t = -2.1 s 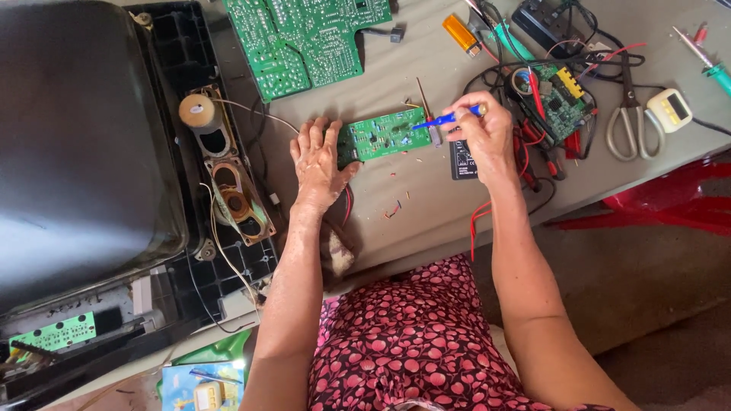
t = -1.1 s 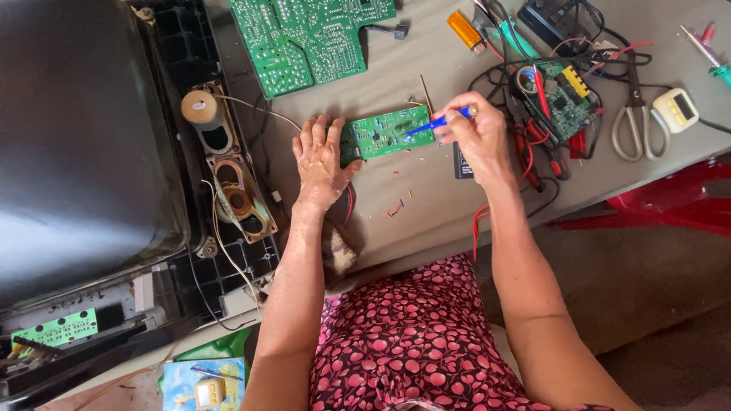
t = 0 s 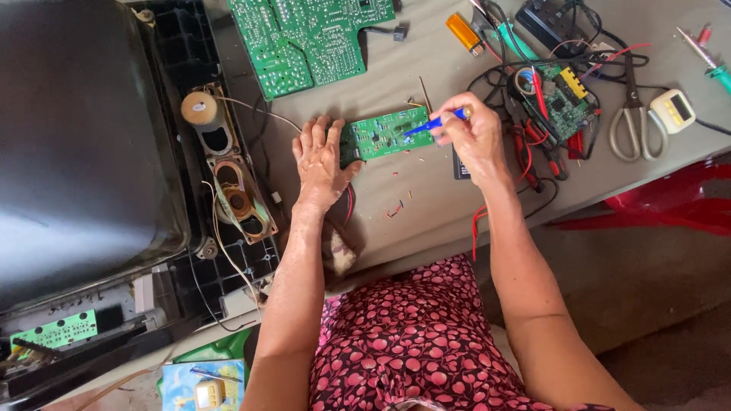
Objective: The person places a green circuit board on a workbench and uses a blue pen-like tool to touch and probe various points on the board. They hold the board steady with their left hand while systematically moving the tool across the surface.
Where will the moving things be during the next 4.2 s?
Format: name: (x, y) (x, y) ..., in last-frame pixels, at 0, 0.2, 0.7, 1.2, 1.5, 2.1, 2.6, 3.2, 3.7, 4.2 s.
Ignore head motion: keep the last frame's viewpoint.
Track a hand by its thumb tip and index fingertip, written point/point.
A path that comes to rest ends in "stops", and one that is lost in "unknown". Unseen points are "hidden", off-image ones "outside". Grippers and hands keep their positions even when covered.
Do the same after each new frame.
blue pen-like tool: (437, 122) (454, 114) (460, 116) (472, 125) (456, 114) (450, 109) stops
left hand: (359, 169)/(340, 124) (359, 169)/(342, 125) (366, 168)/(343, 119) (382, 167)/(371, 119) (382, 165)/(364, 121) stops
right hand: (445, 114)/(442, 111) (463, 108)/(459, 104) (471, 111)/(465, 106) (476, 122)/(476, 114) (460, 112)/(461, 104) (455, 110)/(454, 104) stops

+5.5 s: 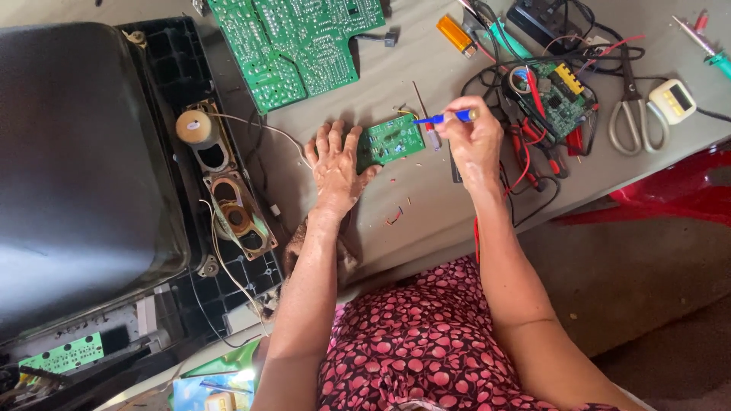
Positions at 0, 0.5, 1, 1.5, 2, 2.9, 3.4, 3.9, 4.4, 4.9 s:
blue pen-like tool: (443, 118) (447, 117) (441, 122) (441, 127) (437, 129) (425, 134) (422, 140) (423, 139) (422, 141) (414, 142)
right hand: (445, 117)/(445, 111) (451, 117)/(449, 112) (446, 121)/(445, 116) (447, 124)/(444, 120) (440, 126)/(439, 121) (427, 132)/(425, 126) (427, 137)/(425, 132) (429, 138)/(425, 132) (428, 141)/(424, 135) (419, 147)/(416, 139)

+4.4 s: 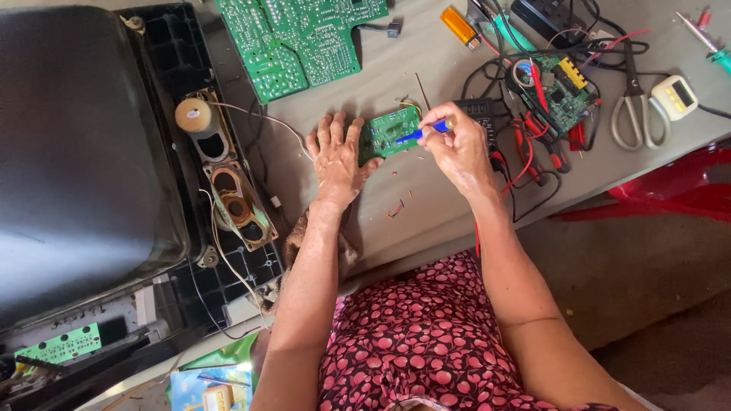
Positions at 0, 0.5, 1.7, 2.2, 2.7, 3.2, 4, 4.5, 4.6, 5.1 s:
blue pen-like tool: (425, 132) (417, 133) (423, 136) (424, 136) (426, 138) (440, 136) (447, 135) (441, 134) (437, 139) (410, 156)
left hand: (378, 164)/(358, 121) (378, 164)/(359, 122) (378, 164)/(359, 122) (378, 164)/(359, 122) (378, 164)/(359, 121) (379, 164)/(360, 121) (379, 164)/(359, 120) (375, 171)/(348, 120) (364, 174)/(333, 125) (345, 181)/(316, 140)
right hand: (431, 133)/(427, 127) (422, 139)/(419, 130) (429, 139)/(426, 130) (431, 140)/(428, 132) (432, 138)/(428, 129) (447, 135)/(445, 130) (453, 132)/(451, 128) (448, 131)/(446, 124) (444, 135)/(443, 128) (409, 155)/(408, 147)

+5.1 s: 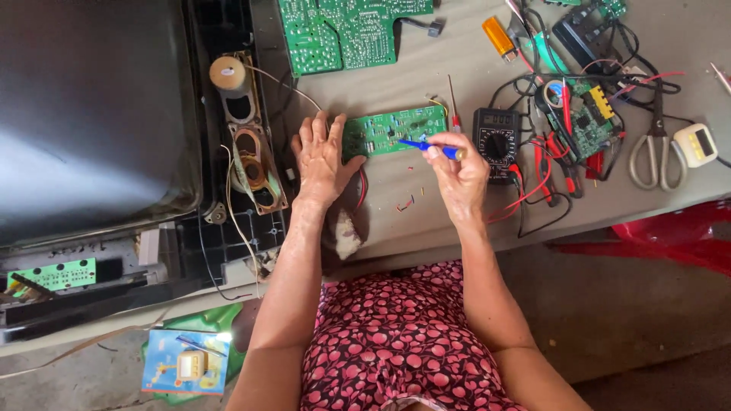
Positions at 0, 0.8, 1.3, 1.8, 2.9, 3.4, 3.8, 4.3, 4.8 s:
blue pen-like tool: (431, 148) (408, 146) (410, 149) (408, 148) (401, 148) stops
right hand: (431, 147)/(430, 138) (407, 144)/(407, 136) (410, 149)/(408, 141) (409, 148)/(407, 141) (402, 150)/(401, 143) stops

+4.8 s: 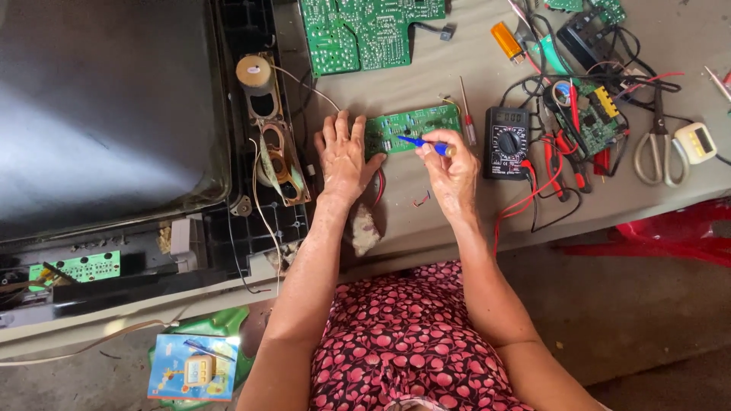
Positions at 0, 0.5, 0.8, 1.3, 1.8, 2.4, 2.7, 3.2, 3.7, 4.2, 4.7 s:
blue pen-like tool: (425, 144) (427, 141) (432, 141) (430, 145) (430, 145) (436, 144) (435, 144) (438, 144) (437, 147) (440, 144) (442, 142)
right hand: (426, 147)/(425, 139) (429, 142)/(428, 134) (432, 143)/(432, 134) (430, 147)/(428, 140) (433, 146)/(430, 140) (438, 146)/(435, 138) (436, 147)/(434, 139) (439, 146)/(437, 139) (439, 150)/(436, 141) (442, 145)/(439, 138) (443, 146)/(442, 137)

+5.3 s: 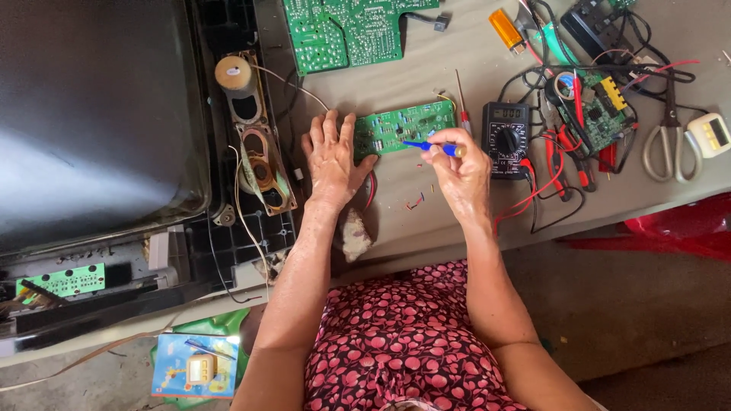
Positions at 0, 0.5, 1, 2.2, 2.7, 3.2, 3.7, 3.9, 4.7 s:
blue pen-like tool: (432, 147) (432, 145) (438, 148) (438, 150) (414, 146) (417, 145) (418, 147) stops
right hand: (435, 151)/(432, 143) (435, 149)/(433, 140) (441, 148)/(438, 141) (439, 150)/(437, 143) (417, 149)/(417, 140) (419, 147)/(417, 138) (419, 148)/(417, 141) stops

